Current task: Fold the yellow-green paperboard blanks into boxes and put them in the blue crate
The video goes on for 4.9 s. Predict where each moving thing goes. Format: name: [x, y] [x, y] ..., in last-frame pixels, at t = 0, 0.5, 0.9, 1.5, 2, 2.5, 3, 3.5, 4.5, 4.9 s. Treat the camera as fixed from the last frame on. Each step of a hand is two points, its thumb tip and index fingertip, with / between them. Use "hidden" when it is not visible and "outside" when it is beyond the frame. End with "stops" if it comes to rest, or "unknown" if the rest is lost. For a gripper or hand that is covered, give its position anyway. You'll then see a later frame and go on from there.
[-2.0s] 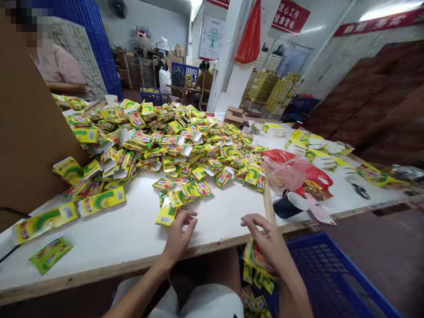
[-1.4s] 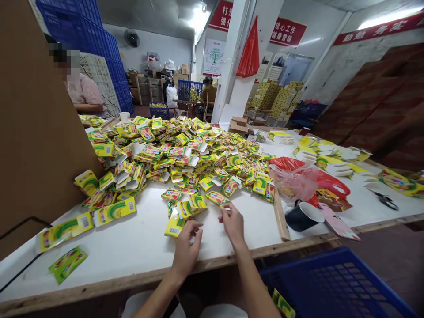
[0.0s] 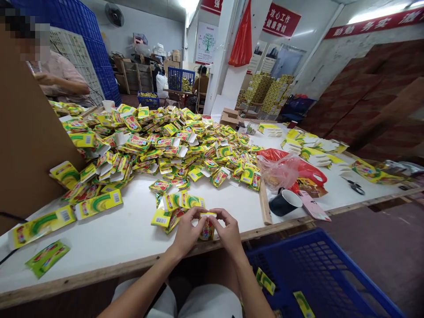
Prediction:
yellow-green paperboard box: [207, 227] [206, 228] [192, 238] [193, 251] [190, 254] [193, 249] [196, 250] [204, 251] hidden hidden
yellow-green paperboard box: [193, 201] [193, 201] [193, 201] [193, 201] [193, 201] [193, 201] [193, 201] [193, 201] [206, 223] [204, 224]
left hand: [206, 216]/[209, 213] [205, 217]/[209, 216] [187, 221]/[200, 222] [186, 229]/[200, 221] [184, 228]/[196, 220] [187, 225]/[197, 222] [191, 225]/[199, 222] [197, 228]/[211, 228] [207, 218]/[209, 210] [204, 225]/[206, 216]
right hand: [212, 216]/[210, 213] [212, 215]/[210, 216] [206, 259]/[198, 260] [199, 238]/[199, 225] [201, 239]/[199, 230] [185, 274]/[194, 234] [187, 278]/[202, 239] [199, 274]/[206, 246] [213, 226]/[217, 219] [217, 216]/[212, 215]

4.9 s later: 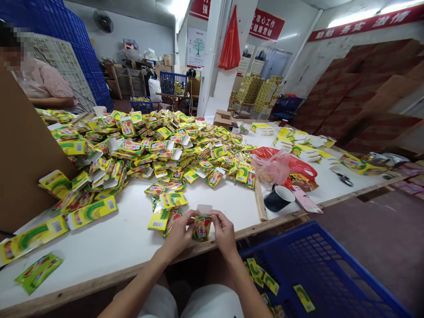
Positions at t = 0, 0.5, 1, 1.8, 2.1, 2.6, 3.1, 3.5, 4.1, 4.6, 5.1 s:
yellow-green paperboard box: [202, 225] [202, 229] [200, 228] [200, 228] [199, 229] [199, 229] [198, 230] [199, 229] [198, 229] [198, 231] [214, 229]
left hand: [201, 226]/[203, 217] [201, 224]/[205, 216] [199, 220]/[203, 214] [198, 216]/[200, 213] [196, 221]/[198, 213] [197, 220]/[200, 216] [197, 218]/[199, 218] [196, 216]/[197, 218] [195, 223]/[190, 214] [195, 224]/[196, 221] [193, 223]/[194, 211]
right hand: [214, 216]/[208, 216] [208, 220]/[204, 216] [206, 215]/[202, 214] [203, 212]/[200, 215] [202, 212]/[200, 217] [204, 219]/[201, 216] [203, 220]/[201, 216] [203, 220]/[202, 215] [202, 214]/[198, 217] [205, 219]/[198, 220] [222, 226]/[217, 223]

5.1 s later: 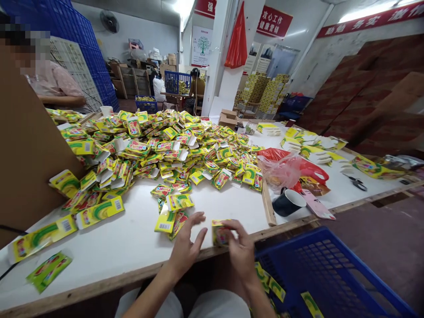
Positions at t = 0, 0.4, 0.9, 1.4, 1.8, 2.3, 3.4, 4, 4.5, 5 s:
yellow-green paperboard box: [180, 201] [188, 202] [206, 230] [207, 230] [206, 229] [205, 230] [205, 234] [206, 235] [239, 237] hidden
yellow-green paperboard box: [166, 221] [166, 221] [166, 221] [166, 221] [166, 221] [166, 221] [166, 221] [166, 221] [166, 221] [180, 219]
left hand: [200, 225]/[201, 213] [178, 205]/[186, 203] [204, 222]/[202, 215] [203, 224]/[200, 213] [204, 220]/[209, 215] [202, 225]/[200, 215] [205, 221]/[206, 222] [204, 230]/[207, 225] [192, 223]/[185, 206] [178, 215]/[174, 205]
right hand: [231, 230]/[225, 226] [254, 251]/[248, 246] [214, 228]/[216, 220] [215, 229]/[216, 219] [216, 225]/[214, 216] [214, 220]/[208, 218] [210, 218]/[207, 221] [212, 227]/[209, 225] [242, 237]/[241, 228] [222, 243]/[221, 235]

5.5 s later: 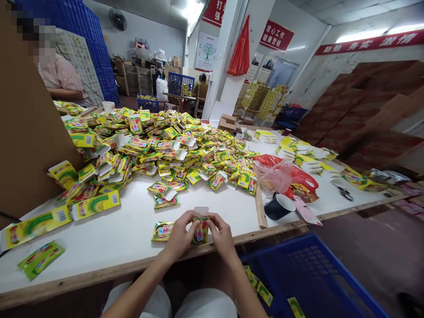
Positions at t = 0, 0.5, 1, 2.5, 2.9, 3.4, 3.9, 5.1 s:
yellow-green paperboard box: [163, 231] [163, 231] [163, 231] [177, 231] [175, 234] [173, 235] [176, 235] [172, 238]
left hand: [199, 222]/[203, 218] [197, 221]/[201, 218] [196, 220]/[200, 218] [179, 222]/[181, 215] [179, 223]/[182, 220] [176, 225]/[179, 224] [180, 222]/[182, 221] [182, 228]/[183, 227]
right hand: [208, 221]/[205, 217] [203, 220]/[199, 218] [202, 219]/[201, 217] [190, 222]/[188, 218] [186, 223]/[181, 221] [183, 224]/[181, 222] [184, 222]/[187, 223] [187, 229]/[188, 231]

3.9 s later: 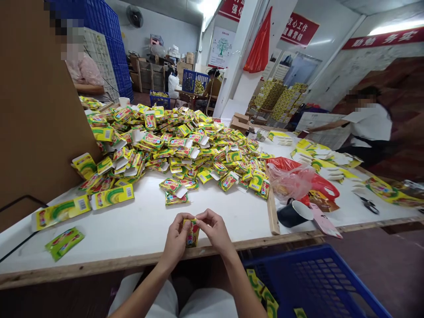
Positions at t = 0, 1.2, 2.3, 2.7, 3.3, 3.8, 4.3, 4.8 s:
yellow-green paperboard box: [172, 185] [172, 185] [185, 194] [193, 224] [193, 232] [193, 231] [210, 234] hidden
yellow-green paperboard box: [176, 198] [176, 198] [176, 198] [176, 198] [176, 198] [176, 198] [176, 198] [201, 219]
left hand: [192, 220]/[193, 219] [194, 226]/[195, 225] [189, 204]/[185, 186] [194, 224]/[187, 209] [193, 219]/[195, 214] [194, 216]/[197, 215] [189, 218]/[190, 210] [198, 227]/[195, 209]
right hand: [196, 220]/[199, 222] [199, 228]/[200, 229] [216, 235]/[215, 229] [202, 224]/[205, 214] [200, 217]/[198, 213] [200, 214]/[198, 216] [220, 225]/[216, 225] [213, 227]/[216, 221]

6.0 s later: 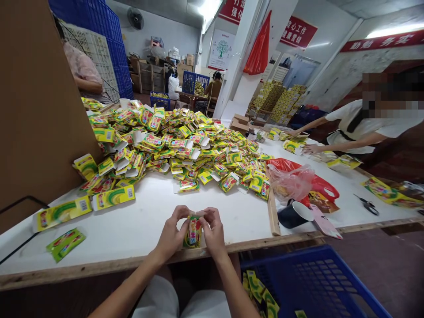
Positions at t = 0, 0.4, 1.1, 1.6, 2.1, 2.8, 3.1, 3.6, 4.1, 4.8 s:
yellow-green paperboard box: [193, 231] [192, 232] [235, 246] hidden hidden hidden hidden hidden hidden hidden
yellow-green paperboard box: [188, 185] [188, 185] [188, 185] [188, 185] [188, 185] [226, 204] [221, 216] [230, 220] stops
yellow-green paperboard box: hidden hidden hidden hidden hidden hidden [189, 201] [185, 216] [198, 220] [203, 233]
yellow-green paperboard box: hidden hidden hidden hidden hidden hidden [185, 212] [167, 224] stops
bunch of yellow-green paperboard boxes: hidden hidden [148, 142] [143, 141] [153, 150] [156, 172] [135, 188] stops
left hand: [190, 220]/[194, 214] [190, 218]/[192, 216] [182, 215]/[184, 205] [146, 132]/[136, 124] [154, 147]/[146, 137] [179, 167]/[173, 160] [193, 207]/[190, 198] [175, 212]/[183, 199] [194, 223]/[190, 210] [203, 222]/[205, 220]
right hand: [202, 217]/[200, 213] [197, 214]/[194, 216] [235, 229]/[232, 231] [190, 171]/[191, 165] [176, 159]/[173, 146] [227, 210]/[227, 192] [222, 224]/[218, 207] [194, 225]/[197, 214] [199, 226]/[201, 214] [210, 221]/[207, 217]

